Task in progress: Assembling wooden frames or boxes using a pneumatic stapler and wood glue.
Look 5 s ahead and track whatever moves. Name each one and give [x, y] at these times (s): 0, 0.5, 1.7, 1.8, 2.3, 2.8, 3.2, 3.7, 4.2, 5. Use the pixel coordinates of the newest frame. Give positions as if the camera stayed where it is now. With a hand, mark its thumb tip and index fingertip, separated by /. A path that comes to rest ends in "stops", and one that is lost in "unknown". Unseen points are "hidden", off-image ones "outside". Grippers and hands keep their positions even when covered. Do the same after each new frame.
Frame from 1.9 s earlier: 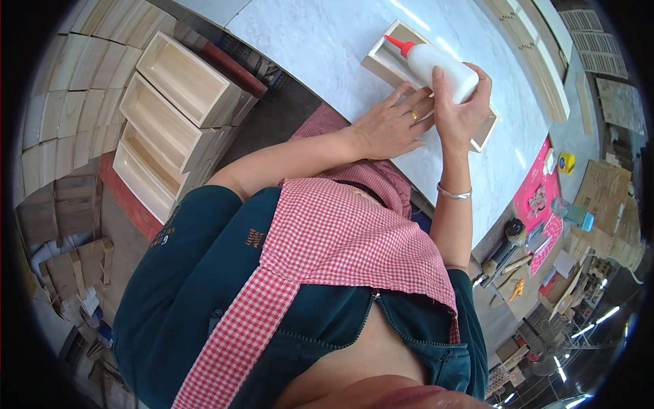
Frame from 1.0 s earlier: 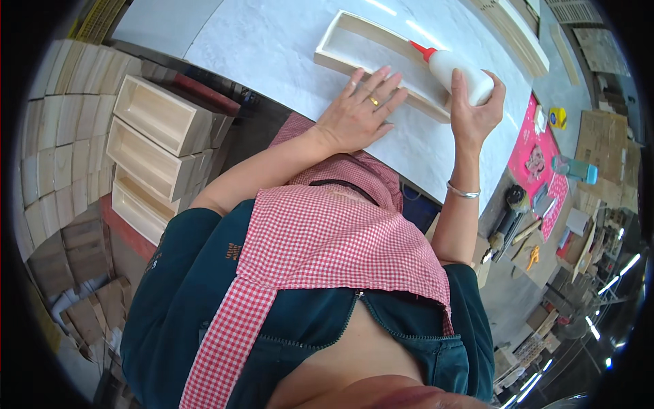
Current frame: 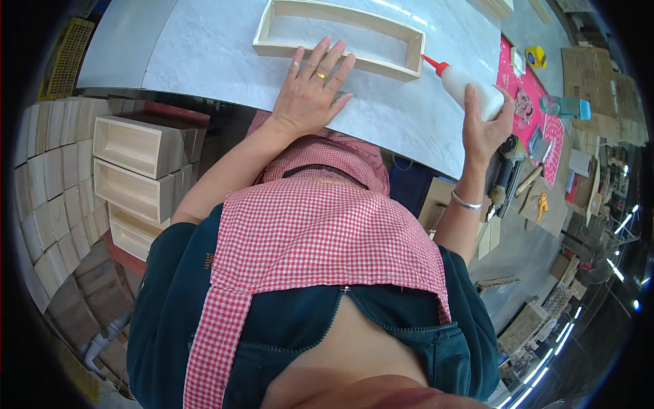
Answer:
white glue bottle with red nozzle: [468, 90] [393, 73] [447, 102] [454, 107] [484, 100] hidden hidden hidden [518, 90] [518, 90]
thin wooden panel: hidden hidden hidden hidden hidden hidden [432, 262] [431, 253] [427, 253] [484, 289]
right hand: [469, 87]/[493, 89] [398, 78]/[421, 67] [447, 100]/[472, 97] [457, 106]/[479, 105] [486, 107]/[503, 112] [521, 87]/[525, 94] [458, 270]/[453, 271] [431, 231]/[422, 245] [423, 231]/[419, 239] [472, 271]/[477, 274]

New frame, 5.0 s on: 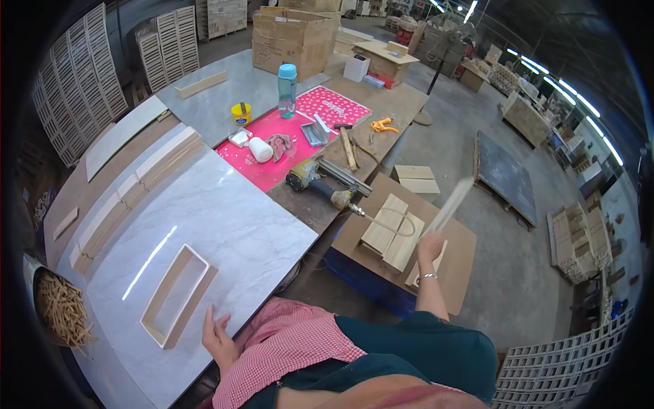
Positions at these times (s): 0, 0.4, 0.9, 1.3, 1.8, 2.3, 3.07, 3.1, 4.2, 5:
rectangular wooden box frame: [178, 296] [178, 296] [178, 296] [178, 296] [178, 296] [188, 312] [189, 303] [188, 301] [185, 313] [189, 312]
thin wooden panel: [446, 213] [212, 262] [168, 302] [169, 294] [174, 299] [175, 301] [177, 296] [176, 295] [181, 309] [186, 307]
left hand: [220, 326]/[213, 309] [168, 294]/[185, 282] [145, 335]/[147, 324] [166, 351]/[156, 347] [168, 345]/[162, 344] [166, 348]/[163, 348] [202, 289]/[183, 280] [201, 290]/[183, 281] [216, 302]/[195, 290] [215, 301]/[195, 292]
right hand: [428, 222]/[433, 215] [273, 240]/[248, 232] [205, 271]/[172, 257] [201, 266]/[172, 253] [205, 263]/[175, 253] [204, 277]/[175, 261] [220, 264]/[219, 262] [220, 264]/[219, 263] [202, 264]/[201, 259] [210, 262]/[207, 259]

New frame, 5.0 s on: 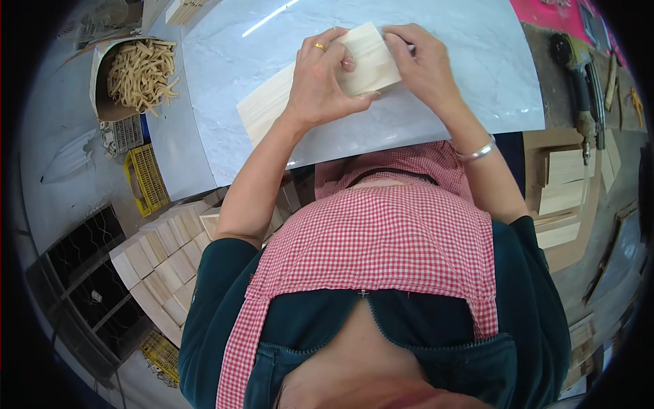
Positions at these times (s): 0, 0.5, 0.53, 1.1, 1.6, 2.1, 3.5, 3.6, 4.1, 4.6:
rectangular wooden box frame: [319, 91] [321, 91] [321, 91] [318, 88] [320, 93] [327, 103] [332, 107] stops
thin wooden panel: [319, 83] [318, 81] [318, 81] [315, 79] [316, 84] [320, 83] [305, 96] stops
pneumatic stapler: [577, 80] [577, 80] [577, 80] [577, 80] [577, 80] [582, 65] [547, 73] stops
left hand: [368, 95]/[347, 72] [366, 95]/[343, 75] [366, 95]/[343, 74] [362, 95]/[339, 74] [360, 95]/[337, 73] [381, 91]/[356, 64] [261, 154]/[251, 148] stops
right hand: [394, 43]/[392, 37] [409, 83]/[406, 79] [408, 84]/[407, 81] [392, 62]/[387, 38] [467, 102]/[469, 100] [579, 85]/[593, 85] [430, 78]/[427, 62] [416, 81]/[414, 70] [411, 76]/[411, 72] [409, 75]/[416, 80]

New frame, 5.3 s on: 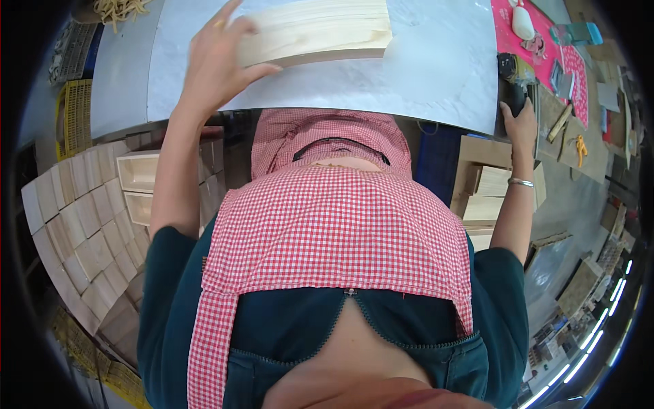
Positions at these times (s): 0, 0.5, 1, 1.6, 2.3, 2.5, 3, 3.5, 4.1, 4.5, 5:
rectangular wooden box frame: [312, 57] [324, 57] [330, 57] [318, 57] [350, 52] [344, 52] [327, 31] [322, 29] [317, 25] [362, 39] [367, 46]
thin wooden panel: [309, 30] [309, 37] [311, 39] [305, 38] [337, 32] [336, 32] [317, 22] [308, 21] [315, 15] [367, 31] [372, 39]
pneumatic stapler: [514, 87] [510, 71] [465, 57] [469, 45] [447, 44] [444, 46] [347, 46] [339, 44] [458, 92] [421, 104] [425, 106]
left hand: [263, 58]/[253, 17] [309, 64]/[295, 38] [314, 67]/[303, 44] [246, 76]/[236, 52] [293, 70]/[284, 47] [291, 74]/[284, 50] [288, 82]/[285, 55] [289, 75]/[284, 52] outside outside outside
right hand: [505, 104]/[526, 99] [500, 84]/[510, 95] [451, 82]/[463, 84] [453, 72]/[473, 80] [429, 70]/[452, 83] [426, 71]/[444, 85] [343, 82]/[360, 68] [335, 84]/[355, 68] [431, 115]/[446, 100] [401, 134]/[417, 118] [398, 132]/[419, 118]

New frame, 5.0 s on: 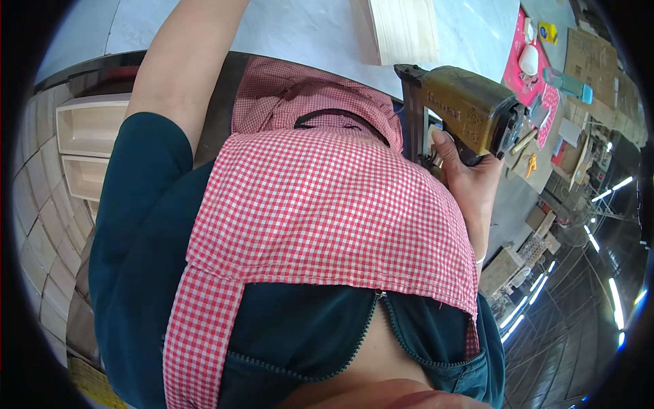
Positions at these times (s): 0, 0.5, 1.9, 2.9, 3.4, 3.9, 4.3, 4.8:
rectangular wooden box frame: [390, 22] [390, 26] hidden [395, 3] outside outside outside outside
thin wooden panel: [404, 20] [402, 23] hidden outside outside outside outside outside
pneumatic stapler: [460, 117] [477, 107] [493, 115] [495, 59] [490, 53] [484, 41] [501, 46] outside
right hand: [437, 134]/[452, 125] [454, 122]/[464, 123] [462, 134]/[475, 121] [472, 80]/[476, 87] [467, 80]/[477, 75] [459, 80]/[468, 66] [464, 81]/[475, 71] [403, 43]/[420, 37]

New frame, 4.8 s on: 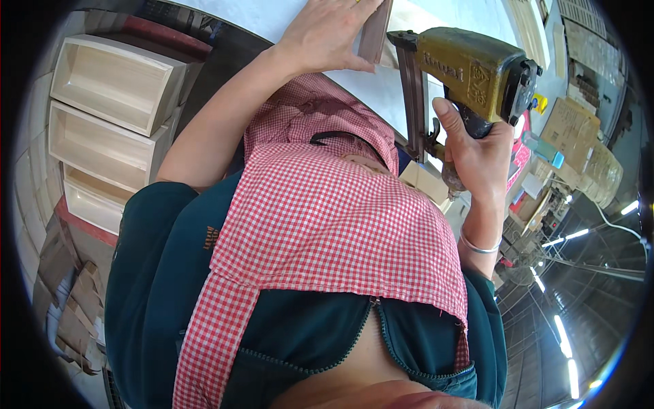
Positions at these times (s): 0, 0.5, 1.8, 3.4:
white glue bottle with red nozzle: [524, 132] [524, 132] [524, 132] [455, 108]
rectangular wooden box frame: [445, 47] [414, 44] [96, 159] hidden
thin wooden panel: [459, 37] [431, 26] [88, 156] hidden
pneumatic stapler: [468, 85] [511, 147] [490, 182] [490, 182]
crumpled pink rag: [507, 141] [507, 141] [507, 141] [482, 102]
right hand: [437, 108]/[447, 103] [491, 147]/[498, 149] [484, 129]/[488, 125] [495, 99]/[491, 97]

